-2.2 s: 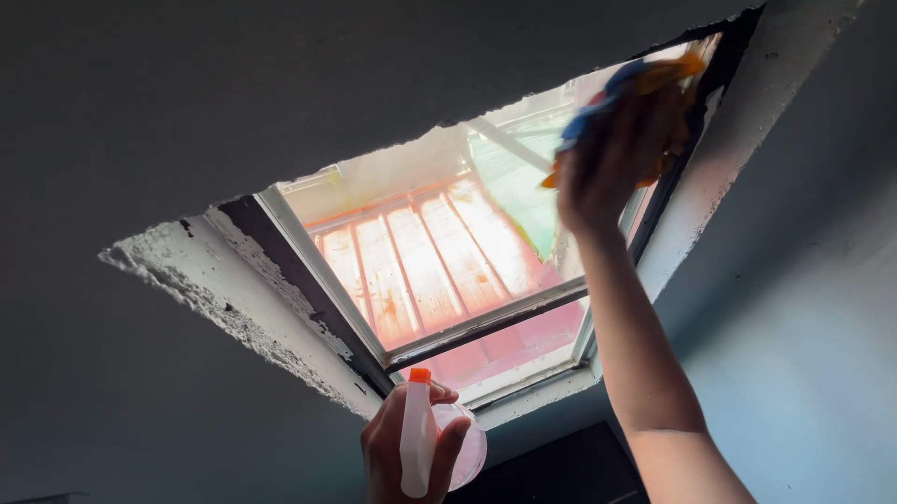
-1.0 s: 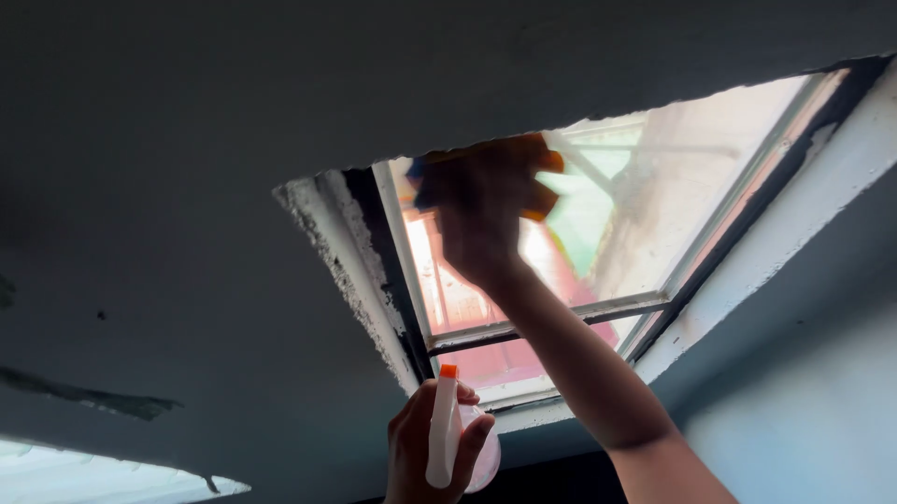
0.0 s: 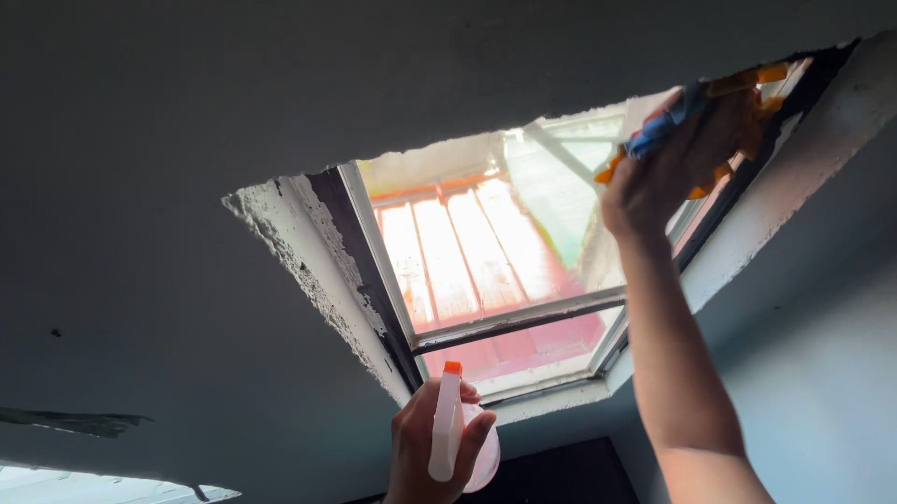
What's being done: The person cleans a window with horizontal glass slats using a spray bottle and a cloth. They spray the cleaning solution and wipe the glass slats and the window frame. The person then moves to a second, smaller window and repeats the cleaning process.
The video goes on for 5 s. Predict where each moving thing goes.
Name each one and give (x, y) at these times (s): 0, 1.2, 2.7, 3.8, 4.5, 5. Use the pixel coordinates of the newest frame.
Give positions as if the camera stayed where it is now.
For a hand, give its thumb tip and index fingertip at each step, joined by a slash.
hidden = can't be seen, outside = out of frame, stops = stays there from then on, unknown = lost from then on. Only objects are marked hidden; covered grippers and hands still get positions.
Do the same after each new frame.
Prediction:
translucent spray bottle with orange nozzle: (458, 434) (477, 441) (476, 448) (510, 465) (560, 460) (574, 454)
blue, orange and grey cloth: (694, 126) (470, 287) (698, 122) (610, 315) (657, 290) (672, 268)
left hand: (493, 410)/(466, 393) (515, 421)/(490, 400) (517, 427)/(486, 400) (551, 454)/(524, 426) (606, 452)/(572, 424) (622, 448)/(588, 414)
right hand: (627, 150)/(687, 105) (443, 312)/(441, 292) (643, 149)/(665, 97) (603, 339)/(605, 312) (635, 302)/(650, 287) (615, 270)/(666, 252)

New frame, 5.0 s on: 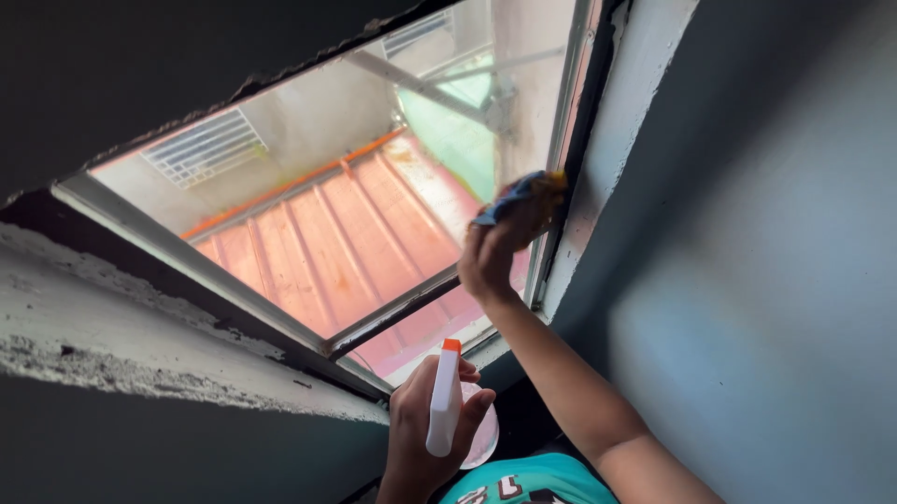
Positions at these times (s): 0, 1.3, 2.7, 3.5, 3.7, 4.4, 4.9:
translucent spray bottle with orange nozzle: (455, 412) (435, 413) (386, 448) (375, 488) (382, 498) outside (504, 441)
blue, orange and grey cloth: (523, 199) (512, 95) (350, 189) (414, 273) (513, 175) (402, 276) (578, 382)
left hand: (494, 390)/(464, 368) (473, 392)/(447, 371) (422, 415)/(395, 403) (401, 452)/(381, 444) (411, 461)/(389, 451) (438, 481)/(418, 470) (521, 419)/(506, 415)
right hand: (476, 218)/(512, 186) (450, 142)/(483, 92) (321, 247)/(334, 195) (421, 284)/(402, 273) (493, 210)/(503, 183) (412, 303)/(392, 290) (576, 384)/(591, 362)

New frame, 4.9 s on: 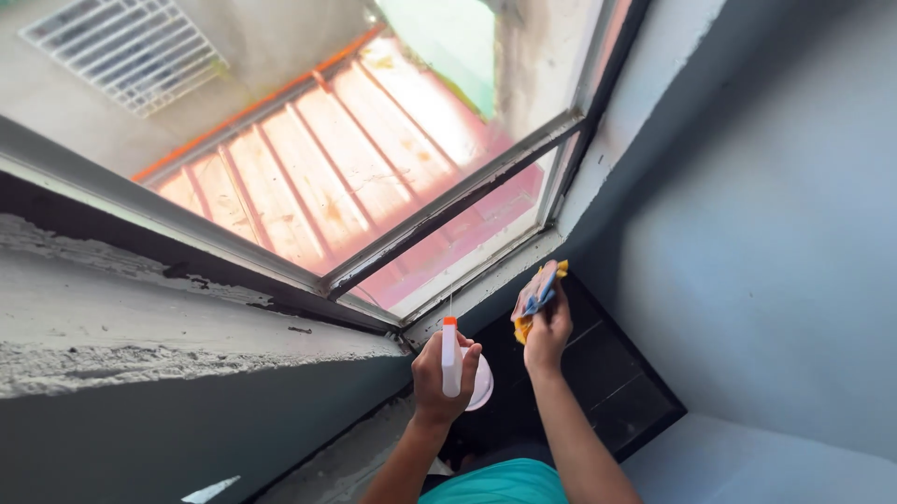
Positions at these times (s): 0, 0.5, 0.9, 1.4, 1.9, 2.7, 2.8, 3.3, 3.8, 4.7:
translucent spray bottle with orange nozzle: (461, 368) (488, 339) (434, 363) (404, 364) (397, 382) (379, 410) (381, 409) (403, 403) (404, 406) (368, 420)
blue, orange and grey cloth: (538, 295) (497, 264) (518, 200) (525, 180) (438, 254) (527, 243) (524, 247) (428, 315) (421, 317) (458, 235)
left hand: (477, 346)/(462, 343) (506, 321)/(488, 314) (446, 340)/(434, 334) (414, 350)/(402, 340) (410, 364)/(396, 351) (392, 396)/(378, 381) (397, 394)/(383, 381) (421, 393)/(408, 376) (422, 393)/(408, 378) (386, 403)/(372, 386)
right hand: (536, 298)/(552, 274) (495, 280)/(507, 248) (499, 204)/(525, 191) (502, 182)/(542, 171) (412, 268)/(419, 254) (526, 232)/(539, 228) (512, 245)/(525, 242) (417, 318)/(434, 306) (409, 320)/(419, 314) (436, 248)/(478, 228)

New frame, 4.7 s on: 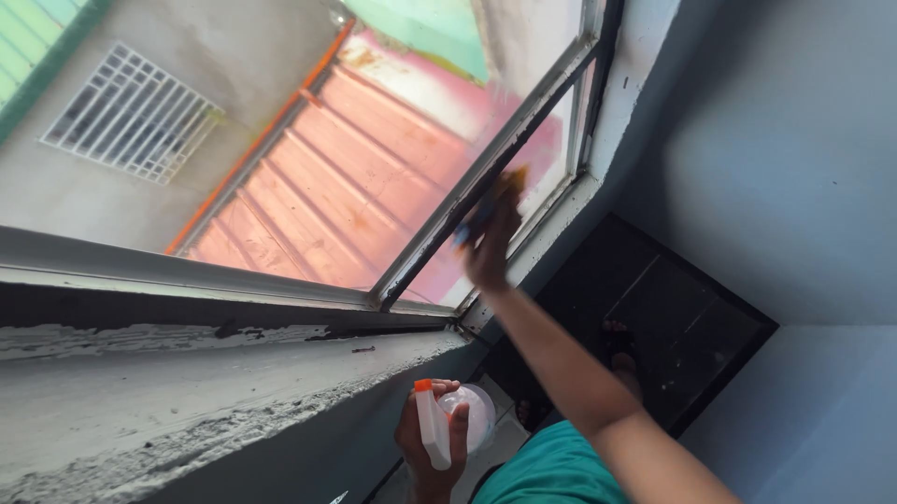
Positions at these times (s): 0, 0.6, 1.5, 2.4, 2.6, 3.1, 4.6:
translucent spray bottle with orange nozzle: (450, 421) (447, 405) (465, 379) (411, 413) (405, 417) (409, 415) (434, 349)
blue, orange and grey cloth: (489, 207) (533, 147) (488, 228) (393, 185) (431, 69) (533, 100) (494, 110)
left hand: (463, 400)/(445, 387) (463, 385)/(444, 372) (489, 357)/(462, 338) (428, 388)/(405, 372) (420, 392)/(398, 377) (425, 387)/(400, 373) (435, 315)/(416, 319)
right hand: (471, 227)/(508, 194) (513, 154)/(545, 131) (488, 220)/(494, 203) (370, 211)/(377, 165) (384, 110)/(422, 44) (510, 125)/(512, 103) (506, 137)/(481, 110)

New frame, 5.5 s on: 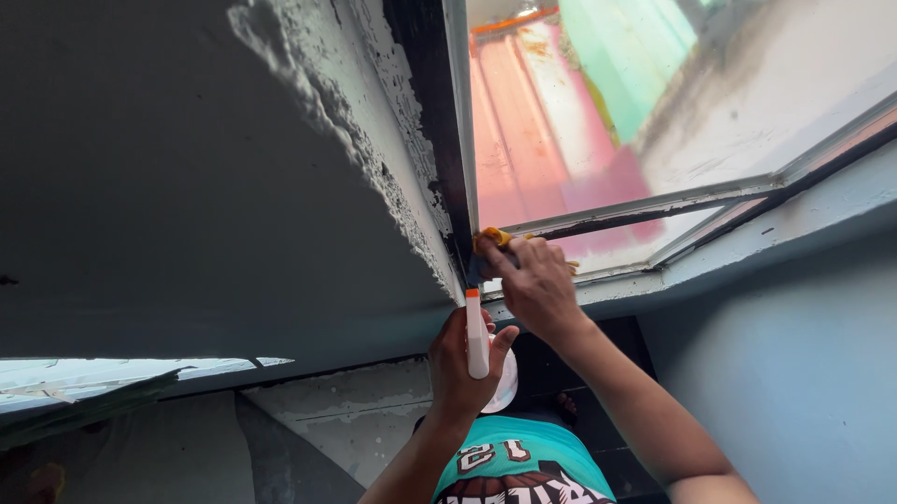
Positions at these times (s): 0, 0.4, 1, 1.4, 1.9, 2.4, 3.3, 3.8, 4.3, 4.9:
translucent spray bottle with orange nozzle: (486, 356) (496, 352) (507, 348) (540, 340) (582, 339) (590, 328) (592, 352) (652, 341) (658, 381) (628, 363)
blue, orange and grey cloth: (505, 252) (538, 173) (486, 193) (523, 2) outside outside (754, 196) (648, 269) (666, 341) (653, 310)
left hand: (520, 328)/(488, 318) (531, 336)/(497, 317) (542, 327)/(502, 308) (579, 321)/(540, 306) (627, 325)/(590, 304) (635, 315)/(598, 294) (631, 341)/(602, 318) (702, 350)/(672, 321) (701, 396)/(679, 368) (662, 352)/(636, 326)
right hand: (506, 267)/(488, 235) (541, 180)/(553, 150) (484, 183)/(479, 160) (555, 11)/outside outside outside (746, 211)/(756, 201) (663, 265)/(659, 261) (690, 344)/(682, 327) (671, 306)/(661, 289)

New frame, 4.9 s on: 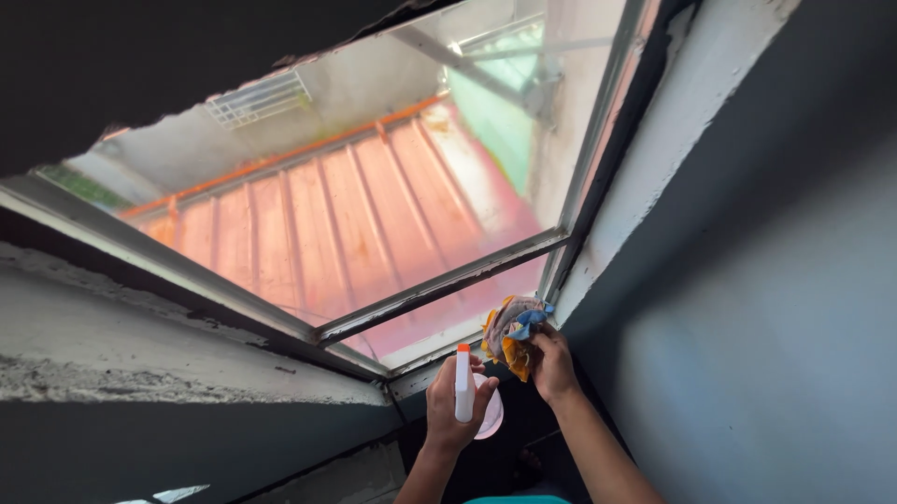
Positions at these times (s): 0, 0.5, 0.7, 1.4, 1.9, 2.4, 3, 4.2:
translucent spray bottle with orange nozzle: (474, 393) (403, 453) (371, 493) outside outside outside outside outside
blue, orange and grey cloth: (516, 335) (482, 389) (465, 426) (477, 457) (593, 502) outside (484, 493) outside
left hand: (499, 374)/(477, 357) (429, 447)/(416, 419) (400, 496)/(390, 457) outside outside outside outside outside
right hand: (529, 327)/(518, 314) (500, 393)/(491, 376) (482, 431)/(475, 411) (496, 460)/(486, 445) outside/(606, 484) outside (500, 502)/(494, 480) outside

